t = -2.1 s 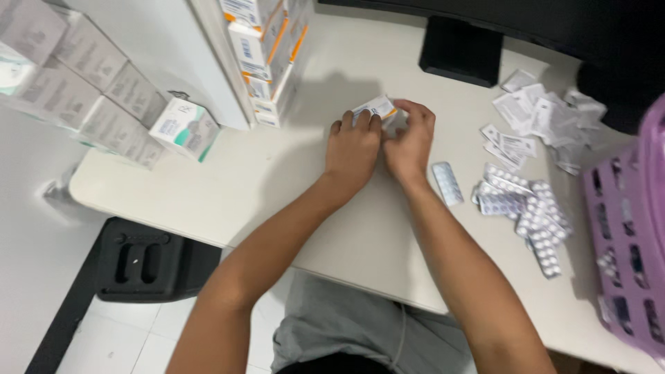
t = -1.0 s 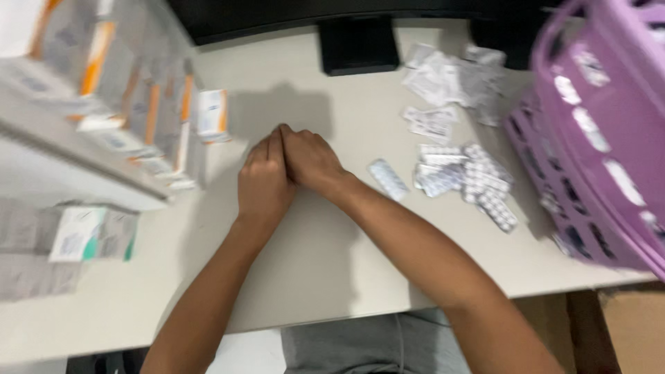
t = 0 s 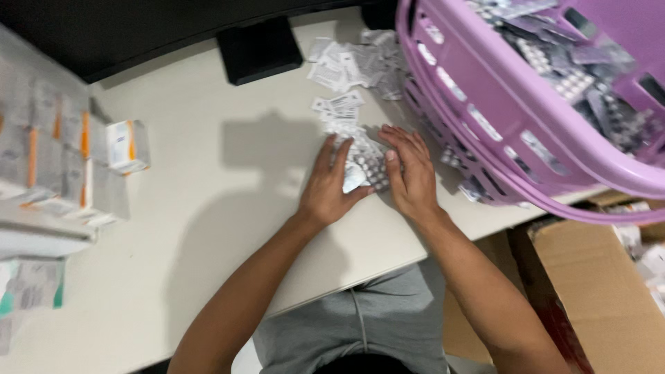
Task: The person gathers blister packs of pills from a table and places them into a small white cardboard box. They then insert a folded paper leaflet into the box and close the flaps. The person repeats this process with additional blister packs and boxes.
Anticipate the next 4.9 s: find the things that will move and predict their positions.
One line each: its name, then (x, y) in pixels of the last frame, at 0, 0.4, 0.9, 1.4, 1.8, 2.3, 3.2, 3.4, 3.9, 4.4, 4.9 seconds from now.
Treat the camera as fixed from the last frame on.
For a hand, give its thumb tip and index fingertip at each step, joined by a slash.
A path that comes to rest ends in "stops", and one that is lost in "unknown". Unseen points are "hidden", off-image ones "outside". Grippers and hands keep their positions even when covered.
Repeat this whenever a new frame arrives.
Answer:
white and orange medicine box with open flaps: hidden hidden hidden hidden outside outside outside outside outside (570, 205) (288, 194)
bunch of silver pill blister packs: (364, 164) (356, 160) (363, 162) (372, 149) stops
left hand: (372, 191)/(347, 139) (371, 193)/(346, 144) (377, 191)/(377, 155) (639, 281)/outside (646, 291)/(657, 285) (598, 301)/(614, 274) (619, 291)/(604, 285) (606, 296)/(592, 290) outside (497, 217)/(507, 177) (291, 204)/(283, 175)
right hand: (388, 153)/(381, 137) (373, 157)/(375, 134) (386, 169)/(382, 151) (657, 259)/outside (588, 309)/(585, 324) outside (620, 251)/(655, 228) (590, 215)/(612, 198) outside (531, 247)/(571, 222) (327, 164)/(321, 155)

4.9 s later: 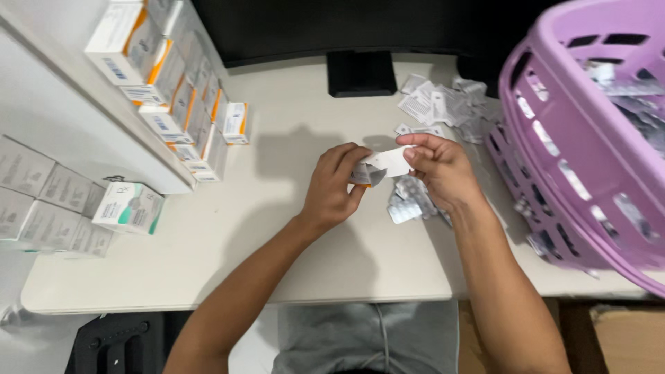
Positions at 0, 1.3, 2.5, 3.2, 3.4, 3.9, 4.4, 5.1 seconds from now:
white and orange medicine box with open flaps: (374, 168) (328, 157) (311, 154) (301, 159) stops
bunch of silver pill blister packs: (416, 197) (416, 197) (407, 162) (407, 163) (405, 167) (381, 171) (354, 165) (366, 175)
left hand: (364, 183)/(366, 153) (350, 179)/(332, 135) (345, 164)/(307, 128) (411, 180)/(398, 150) (418, 176)/(425, 164) (410, 171)/(419, 149) (390, 154)/(381, 135) (390, 147)/(398, 139)
right hand: (406, 152)/(400, 143) (350, 177)/(346, 133) (395, 146)/(398, 132) (420, 163)/(426, 149) (431, 156)/(430, 147) (405, 180)/(408, 162) (448, 179)/(456, 157) (444, 183)/(445, 166)

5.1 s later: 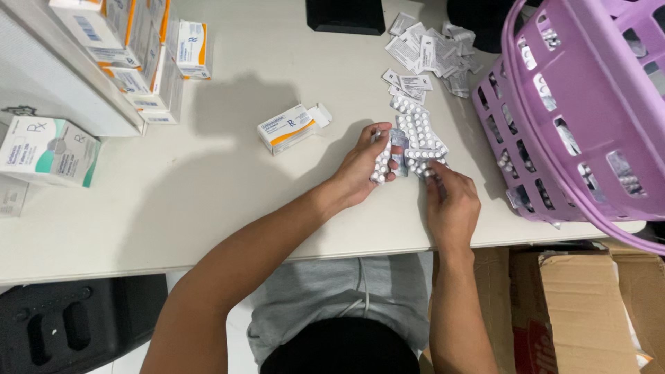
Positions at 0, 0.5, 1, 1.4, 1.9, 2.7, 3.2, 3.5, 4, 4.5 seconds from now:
bunch of silver pill blister packs: (381, 159) (378, 139) (380, 155) (368, 143) (372, 146) (403, 170) (372, 155) (364, 149) (374, 145) (395, 147)
left hand: (384, 136)/(391, 129) (371, 134)/(382, 119) (367, 123)/(389, 130) (377, 133)/(372, 115) (375, 151)/(369, 115) (400, 161)/(404, 144) (363, 128)/(376, 123) (366, 127)/(365, 118) (378, 143)/(357, 104) (393, 151)/(385, 111)
right hand: (431, 180)/(436, 164) (384, 158)/(390, 146) (377, 169)/(380, 157) (419, 163)/(428, 144) (420, 188)/(431, 175) (411, 176)/(413, 171) (405, 170)/(405, 153) (380, 168)/(399, 147) (413, 158)/(419, 141) (410, 159)/(417, 139)

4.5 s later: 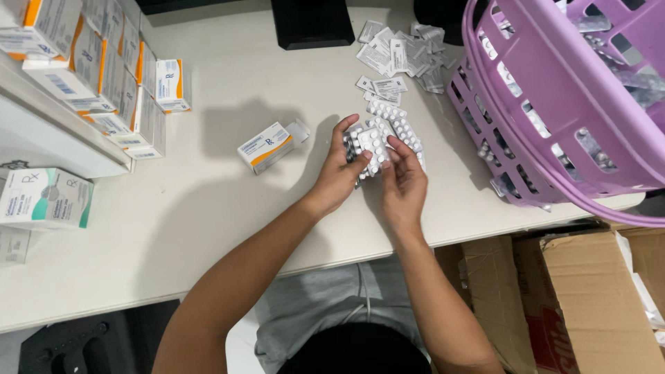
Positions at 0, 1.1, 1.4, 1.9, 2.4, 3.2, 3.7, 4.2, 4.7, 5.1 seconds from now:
bunch of silver pill blister packs: (366, 151) (359, 157) (369, 166) (371, 166) (372, 179) (374, 188) (372, 176) (378, 170) (377, 169) (373, 173)
left hand: (370, 154)/(357, 117) (367, 150)/(361, 123) (380, 167)/(355, 127) (371, 154)/(374, 136) (382, 177)/(381, 147) (389, 197)/(393, 190) (385, 182)/(386, 169) (386, 171)/(384, 165) (386, 170)/(381, 159) (390, 173)/(383, 168)
right hand: (386, 160)/(390, 140) (435, 154)/(438, 144) (417, 155)/(420, 144) (380, 175)/(389, 165) (347, 220)/(394, 162) (349, 218)/(398, 150) (392, 178)/(390, 168) (402, 173)/(402, 161) (399, 174)/(399, 164) (386, 184)/(386, 167)

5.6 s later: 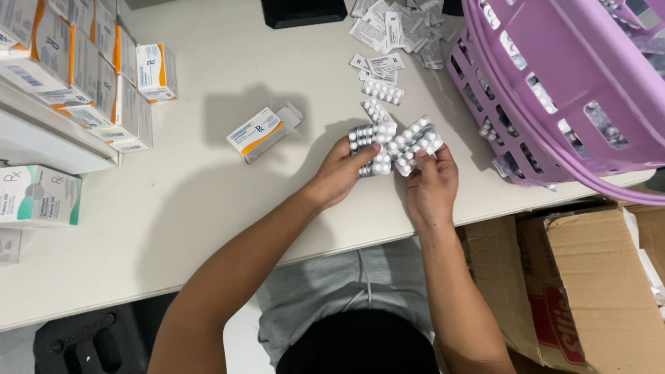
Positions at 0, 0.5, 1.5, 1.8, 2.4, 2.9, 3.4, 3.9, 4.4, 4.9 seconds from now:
bunch of silver pill blister packs: (390, 148) (380, 153) (381, 151) (382, 155) (371, 151) (369, 150) (377, 159) (379, 158) (363, 158) (361, 161)
left hand: (376, 149)/(384, 139) (381, 152)/(381, 146) (371, 142)/(376, 126) (367, 142)/(383, 132) (353, 134)/(363, 126) (383, 149)/(374, 129) (362, 146)/(360, 136) (367, 147)/(368, 137) (357, 173)/(365, 142) (370, 184)/(366, 136)
right hand: (418, 151)/(418, 138) (398, 160)/(398, 140) (385, 161)/(391, 137) (376, 171)/(387, 134) (369, 170)/(385, 138) (372, 174)/(384, 135) (370, 182)/(377, 146) (380, 178)/(382, 142) (371, 176)/(374, 139) (366, 180)/(367, 145)

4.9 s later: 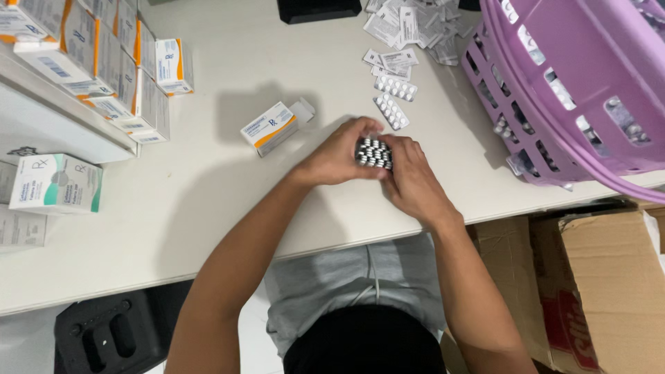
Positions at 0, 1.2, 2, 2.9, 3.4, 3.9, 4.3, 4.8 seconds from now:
white and orange medicine box with open flaps: (271, 128) (271, 128) (271, 128) (271, 128) (282, 120) (293, 111) (334, 124) (336, 114)
bunch of silver pill blister packs: (374, 153) (378, 154) (378, 154) (374, 149) (372, 149) (385, 145) (366, 156) (379, 158)
left hand: (383, 176)/(380, 128) (357, 111)/(355, 95) (371, 115)/(372, 109) (357, 108)/(375, 113) (315, 95)/(288, 61) (307, 133)/(298, 94) (347, 144)/(346, 98) (340, 134)/(331, 91)
right hand: (379, 172)/(381, 137) (381, 167)/(388, 135) (383, 171)/(390, 138) (374, 169)/(386, 135) (375, 170)/(386, 138) (385, 169)/(397, 134) (373, 178)/(383, 144) (380, 181)/(393, 147)

